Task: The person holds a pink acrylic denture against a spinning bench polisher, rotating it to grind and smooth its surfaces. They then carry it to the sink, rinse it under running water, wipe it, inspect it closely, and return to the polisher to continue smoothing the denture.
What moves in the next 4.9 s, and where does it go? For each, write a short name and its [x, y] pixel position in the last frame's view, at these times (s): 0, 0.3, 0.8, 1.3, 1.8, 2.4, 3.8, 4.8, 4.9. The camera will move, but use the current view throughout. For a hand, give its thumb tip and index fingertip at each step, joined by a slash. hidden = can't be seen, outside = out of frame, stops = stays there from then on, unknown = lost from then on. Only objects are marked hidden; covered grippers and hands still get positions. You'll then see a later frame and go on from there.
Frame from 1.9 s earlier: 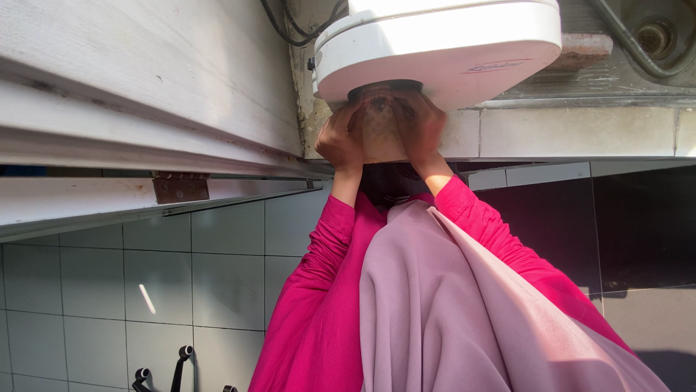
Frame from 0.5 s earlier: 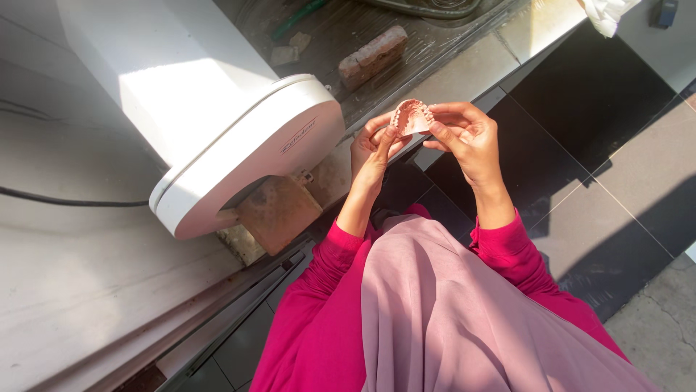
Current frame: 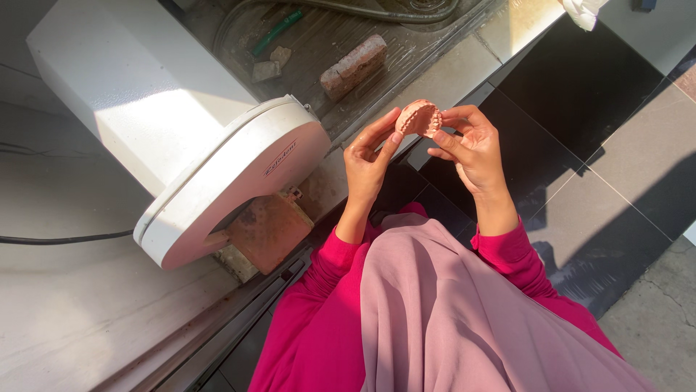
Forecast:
pink denture: [419, 118] [424, 119] [417, 114] [354, 135] [261, 188] [243, 191] stops
left hand: [398, 137]/[394, 114] [408, 145]/[401, 128] [392, 136]/[394, 119] [344, 155]/[327, 133] [262, 212]/[249, 198] [245, 210]/[235, 200] [238, 205]/[229, 195] [234, 203]/[226, 198] [233, 203]/[226, 197]
right hand: [437, 133]/[444, 115] [435, 126]/[446, 105] [426, 118]/[441, 99] [369, 135]/[375, 118] [272, 189]/[266, 172] [251, 183]/[248, 186] stops

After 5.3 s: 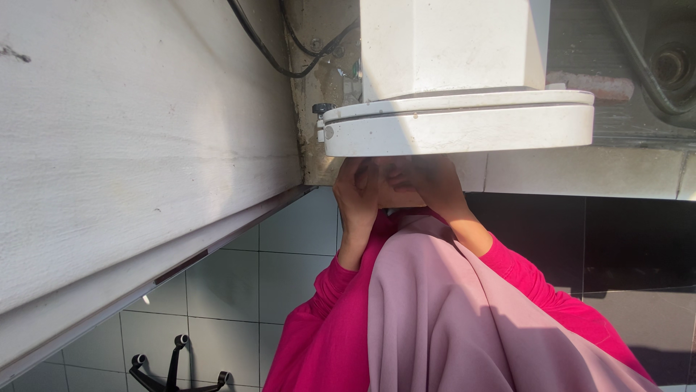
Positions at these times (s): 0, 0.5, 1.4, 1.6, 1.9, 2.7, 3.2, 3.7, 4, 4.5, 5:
left hand: [372, 165]/[369, 153] [370, 163]/[366, 156] [373, 167]/[369, 155] [375, 165]/[371, 153] [373, 172]/[370, 156] [375, 165]/[370, 155] [377, 172]/[369, 162] [376, 181]/[370, 179] [374, 183]/[371, 175] [366, 176]/[360, 160] [368, 195]/[363, 179]
right hand: [404, 168]/[395, 166] [404, 162]/[395, 165] [404, 167]/[394, 167] [403, 169]/[395, 169] [402, 178]/[396, 174] [397, 168]/[392, 169] [398, 176]/[395, 164] [402, 182]/[399, 171] [398, 181]/[396, 167] [394, 172]/[392, 163] [403, 184]/[398, 173]

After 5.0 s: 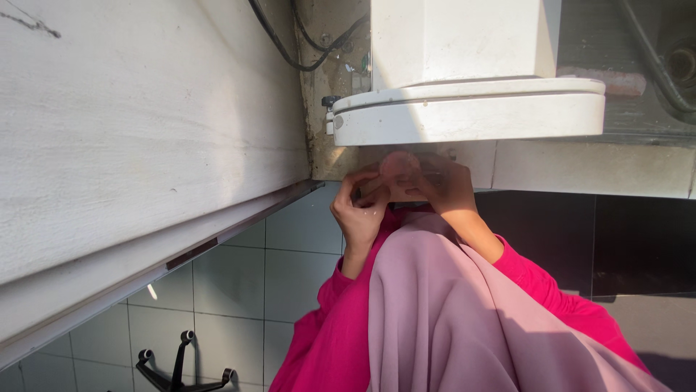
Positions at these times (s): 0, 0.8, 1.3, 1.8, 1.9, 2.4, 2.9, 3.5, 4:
left hand: [379, 184]/[373, 168] [390, 180]/[393, 159] [383, 167]/[379, 148] [385, 165]/[381, 150] [388, 166]/[381, 152] [381, 157]/[375, 146] [380, 155]/[373, 145] [383, 163]/[373, 150] [393, 185]/[393, 175]
right hand: [413, 174]/[408, 163] [413, 176]/[414, 161] [408, 155]/[407, 158] [401, 161]/[408, 166] [401, 160]/[409, 169] [400, 150]/[404, 167] [401, 147]/[405, 159] [398, 154]/[398, 164] [414, 167]/[404, 158]

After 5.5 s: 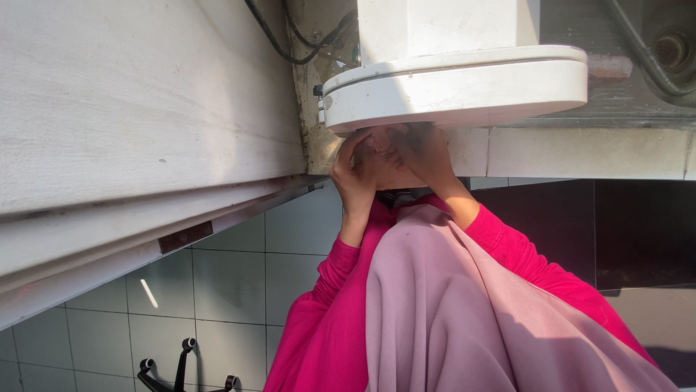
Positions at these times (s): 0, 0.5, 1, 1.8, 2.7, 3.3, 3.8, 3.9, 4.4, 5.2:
pink denture: [382, 139] [411, 158] [498, 173] [506, 167] [425, 164] [416, 155] [438, 166] [444, 165] [447, 163] [436, 170]
left hand: [368, 145]/[367, 132] [353, 158]/[366, 150] [371, 165]/[374, 162] [319, 84]/[330, 65] [398, 172]/[388, 156] [328, 138]/[328, 139] [348, 54]/[352, 33] [345, 67]/[351, 50] [316, 87]/[338, 84] [349, 79]/[349, 50]
right hand: [391, 132]/[388, 138] [416, 160]/[411, 149] [496, 173]/[493, 170] [511, 168]/[500, 157] [427, 174]/[417, 160] [422, 164]/[407, 145] [440, 170]/[429, 165] [442, 165]/[434, 166] [448, 162]/[438, 160] [437, 171]/[432, 160]

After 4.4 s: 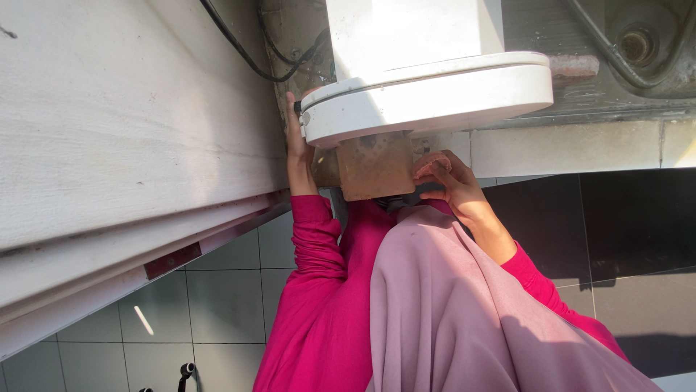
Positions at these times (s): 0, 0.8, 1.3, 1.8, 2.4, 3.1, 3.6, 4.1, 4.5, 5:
pink denture: [432, 166] [422, 172] [417, 180] [509, 197] outside outside outside outside outside outside
left hand: [300, 100]/[321, 96] [331, 90]/[328, 63] [311, 102]/[320, 91] [297, 182]/[291, 163] outside outside outside outside outside outside
right hand: [433, 164]/[423, 162] [423, 174]/[418, 163] [417, 183]/[412, 171] [530, 201]/[503, 189] outside outside outside outside outside outside

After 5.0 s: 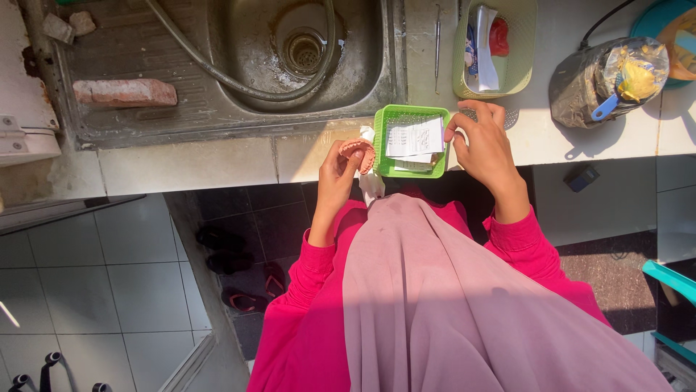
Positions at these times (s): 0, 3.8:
pink denture: [358, 156] [235, 31]
left hand: [361, 153]/[362, 147] [229, 31]/[230, 1]

